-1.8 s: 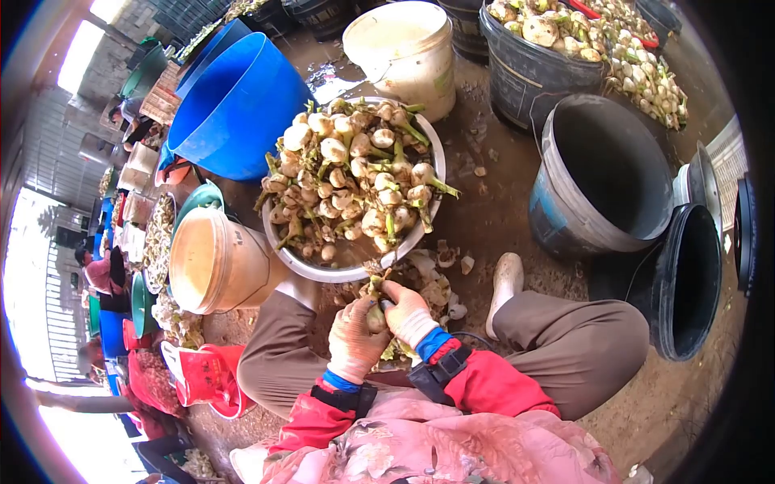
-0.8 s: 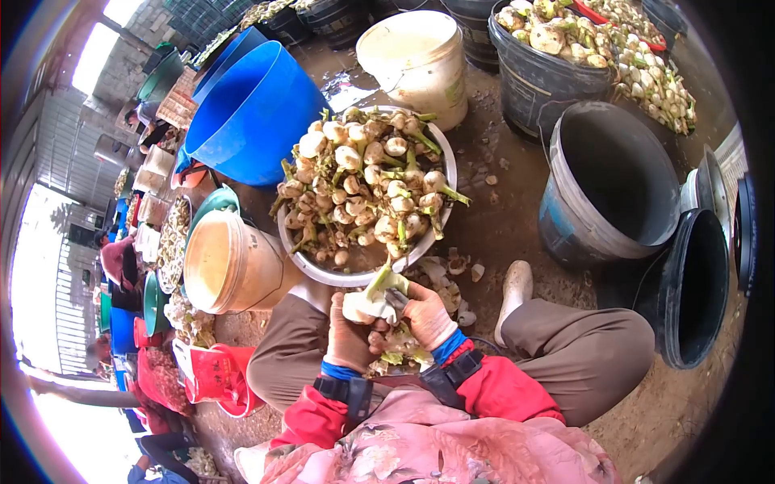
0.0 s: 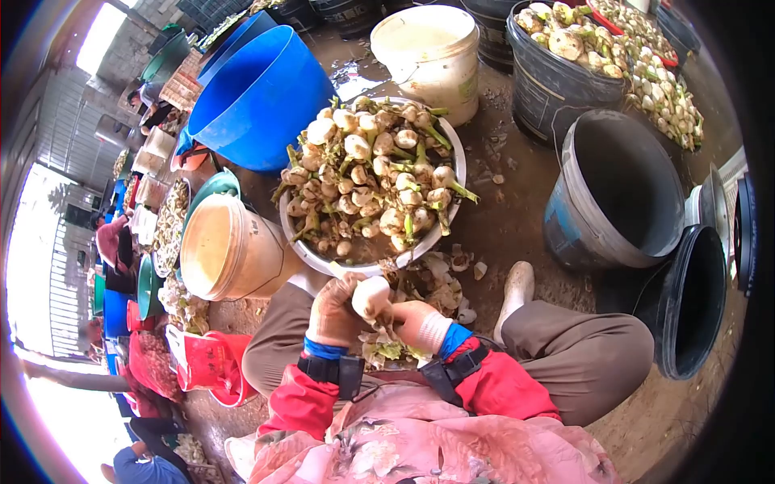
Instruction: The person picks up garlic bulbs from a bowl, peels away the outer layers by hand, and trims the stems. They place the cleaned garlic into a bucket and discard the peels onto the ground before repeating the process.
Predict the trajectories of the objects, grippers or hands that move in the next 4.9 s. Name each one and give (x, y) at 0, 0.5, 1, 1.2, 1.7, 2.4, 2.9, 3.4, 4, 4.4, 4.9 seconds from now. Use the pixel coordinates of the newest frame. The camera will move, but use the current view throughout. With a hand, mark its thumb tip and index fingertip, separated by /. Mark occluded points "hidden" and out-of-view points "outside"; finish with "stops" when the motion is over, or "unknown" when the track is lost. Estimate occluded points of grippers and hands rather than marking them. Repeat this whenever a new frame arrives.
small knife: hidden hidden (412, 287) (415, 304) (408, 300) (400, 295) (394, 295) (396, 293) (399, 290) (416, 282) (423, 278)
garlic bulb with green stem: (371, 296) (337, 290) (359, 296) (305, 285) hidden hidden hidden hidden hidden hidden hidden
garlic bulb with thick green stem: hidden hidden hidden hidden hidden (354, 270) (373, 305) (376, 307) (375, 305) (393, 298) (396, 305)
left hand: (347, 278)/(361, 278) (322, 287)/(330, 285) (341, 295)/(344, 293) (275, 290)/(283, 282) (379, 227)/(368, 221) (362, 272)/(356, 261) (394, 313)/(363, 289) (358, 300)/(383, 291) (351, 304)/(370, 287) (368, 293)/(373, 281) (390, 319)/(378, 302)
right hand: (390, 325)/(377, 310) (413, 311)/(409, 296) (406, 286)/(408, 276) (409, 304)/(408, 298) (401, 324)/(394, 316) (396, 294)/(395, 282) (391, 294)/(391, 274) (412, 292)/(400, 271) (394, 292)/(390, 278) (405, 278)/(401, 265) (423, 276)/(425, 262)

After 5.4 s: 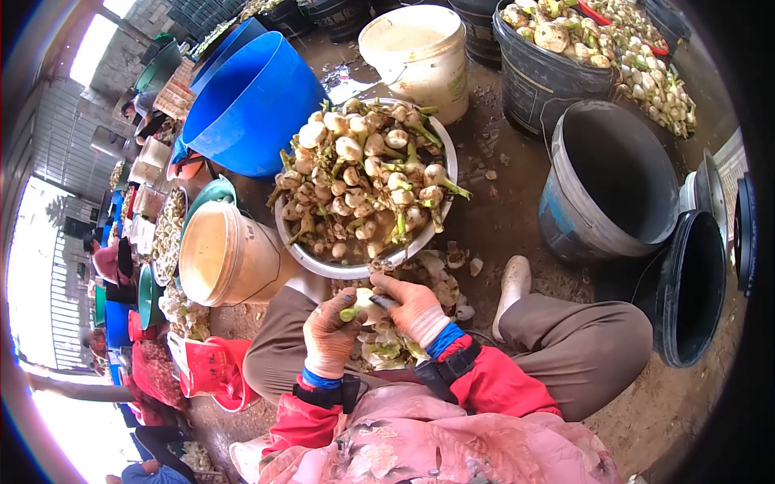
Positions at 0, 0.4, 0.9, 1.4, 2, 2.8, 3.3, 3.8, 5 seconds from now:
small knife: (384, 301) (390, 305) (385, 304) (381, 304) (373, 308) (400, 313) (402, 302) (403, 291) (395, 297)
garlic bulb with thick green stem: (369, 306) (374, 313) (345, 287) (355, 285) (356, 298) (253, 276) hidden hidden hidden
garlic bulb with green stem: hidden hidden hidden hidden hidden hidden hidden (368, 246) (359, 303)
left hand: (363, 315)/(349, 293) (372, 327)/(368, 310) (316, 293)/(325, 285) (323, 293)/(333, 293) (327, 291)/(331, 305) (226, 296)/(243, 288) (368, 242)/(362, 237) (377, 255)/(374, 242) (342, 298)/(359, 286)
right hand: (379, 299)/(376, 277) (391, 306)/(380, 281) (406, 313)/(395, 305) (376, 308)/(369, 274) (378, 311)/(370, 275) (402, 311)/(397, 304) (402, 316)/(392, 309) (402, 292)/(402, 286) (394, 302)/(380, 273)

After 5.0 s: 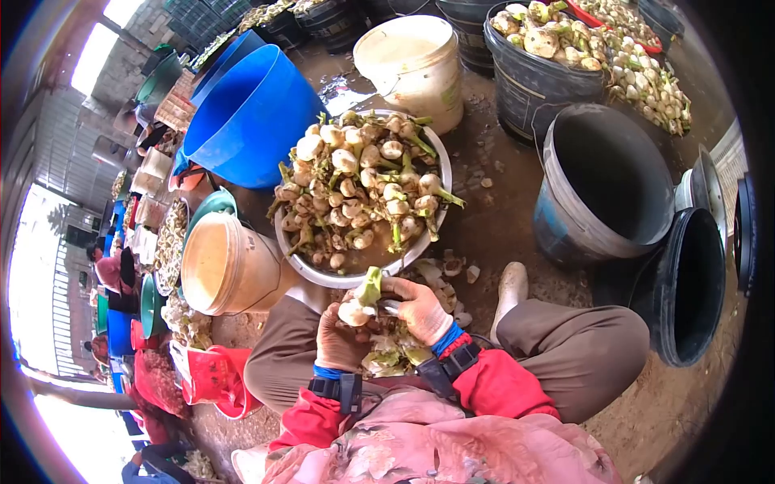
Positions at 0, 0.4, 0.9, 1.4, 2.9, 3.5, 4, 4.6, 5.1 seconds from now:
small knife: (390, 305) (384, 298) (398, 287) (423, 284) (377, 313) (391, 310) (400, 308) (407, 298) (412, 291)
garlic bulb with green stem: (355, 311) (369, 314) (374, 303) (377, 318) (371, 319) (328, 293) (342, 309) (373, 126) hidden
left hand: (338, 305)/(355, 294) (380, 316)/(367, 292) (348, 292)/(363, 292) (366, 317)/(360, 311) (368, 327)/(370, 313) (302, 297)/(310, 297) (318, 297)/(323, 304) (374, 118)/(362, 120) (383, 259)/(378, 240)
right hand: (389, 309)/(375, 281) (378, 297)/(377, 281) (393, 288)/(390, 271) (416, 287)/(417, 278) (381, 318)/(364, 292) (396, 307)/(386, 299) (398, 309)/(393, 298) (399, 308)/(393, 296) (407, 292)/(409, 285)

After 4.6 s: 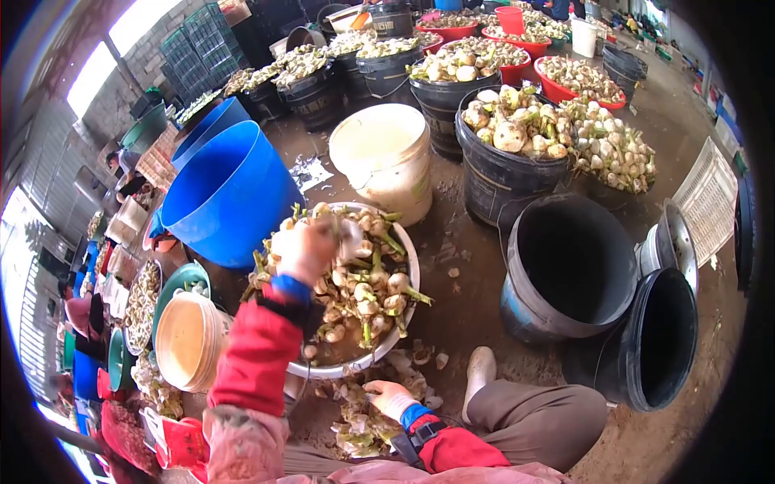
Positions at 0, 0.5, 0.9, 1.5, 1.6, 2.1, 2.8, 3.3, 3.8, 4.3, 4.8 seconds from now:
small knife: (379, 389) (383, 382) (387, 376) (385, 370) (373, 375) (359, 398) (363, 392) (368, 383) (367, 384) (368, 382) (380, 375)
garlic bulb with long green stem: (367, 307) (367, 307) (356, 324) (373, 385) (359, 394) (348, 411) (353, 407) (330, 402) (351, 402) (350, 395) (349, 422)
left hand: (347, 230)/(336, 228) (355, 356)/(350, 338) (362, 322)/(355, 319) (323, 384)/(327, 389) (363, 402)/(356, 386) (364, 413)/(340, 388) (364, 406)/(348, 380) (307, 389)/(334, 385) (365, 405)/(327, 378) (344, 396)/(349, 389) (336, 438)/(353, 400)
right hand: (371, 397)/(365, 386) (378, 383)/(380, 375) (380, 376)/(384, 367) (384, 369)/(378, 360) (368, 374)/(359, 374) (355, 398)/(351, 380) (357, 392)/(353, 371) (366, 386)/(360, 364) (362, 383)/(358, 369) (366, 384)/(362, 367) (374, 375)/(373, 361)

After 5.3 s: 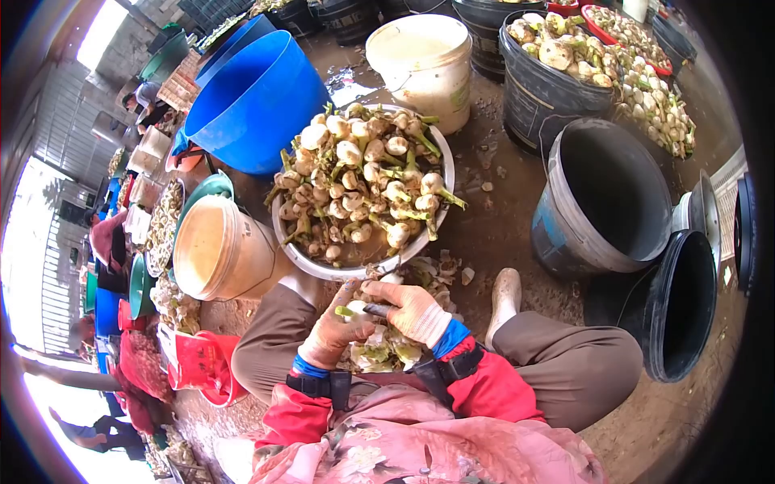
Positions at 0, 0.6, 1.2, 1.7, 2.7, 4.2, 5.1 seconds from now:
small knife: (377, 310) (386, 297) hidden hidden (386, 287) (388, 286) (424, 269)
garlic bulb with long green stem: (358, 311) (362, 300) (325, 288) (358, 61) hidden hidden hidden
small garlic bulb with short stem: hidden hidden hidden hidden (369, 295) (371, 300) (383, 308)
left hand: (370, 325)/(357, 279) (349, 295)/(348, 287) (302, 297)/(310, 288) (355, 78)/(378, 82) (380, 301)/(377, 280) (357, 289)/(379, 292) (383, 317)/(386, 287)
right hand: (374, 312)/(366, 287) (382, 298)/(373, 273) (412, 295)/(401, 283) (396, 312)/(390, 304) (384, 286)/(381, 267) (388, 291)/(382, 273) (419, 277)/(418, 256)

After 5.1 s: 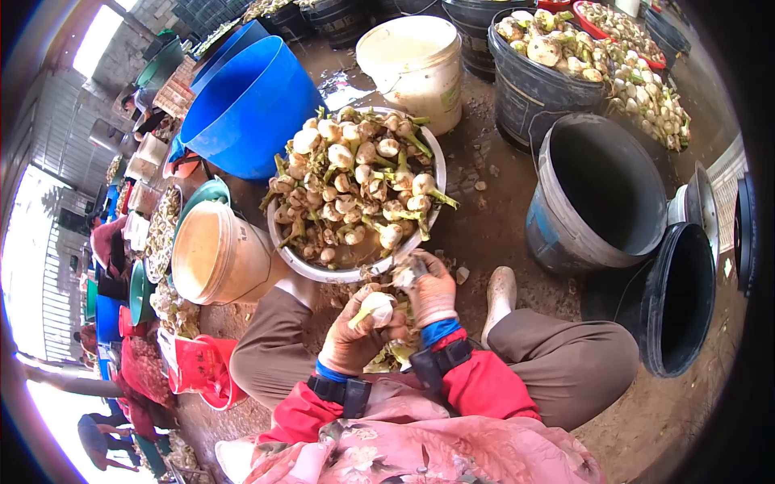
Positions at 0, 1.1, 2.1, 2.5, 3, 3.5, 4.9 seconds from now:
small knife: (415, 269) (374, 301) (370, 310) (399, 292) hidden hidden (383, 291)
small garlic bulb with short stem: (377, 309) (350, 302) (346, 307) (372, 327) (505, 207) (602, 206) hidden
garlic bulb with green stem: hidden hidden hidden hidden hidden (371, 155) (374, 301)
left hand: (372, 316)/(376, 287) (351, 309)/(352, 294) (335, 310)/(347, 299) (348, 325)/(374, 323) (493, 215)/(502, 203) (387, 181)/(387, 166) (385, 308)/(368, 286)
right hand: (411, 277)/(409, 256) (374, 300)/(370, 272) (368, 312)/(356, 288) (397, 292)/(388, 272) (385, 317)/(381, 307) (396, 302)/(393, 291) (379, 291)/(375, 272)

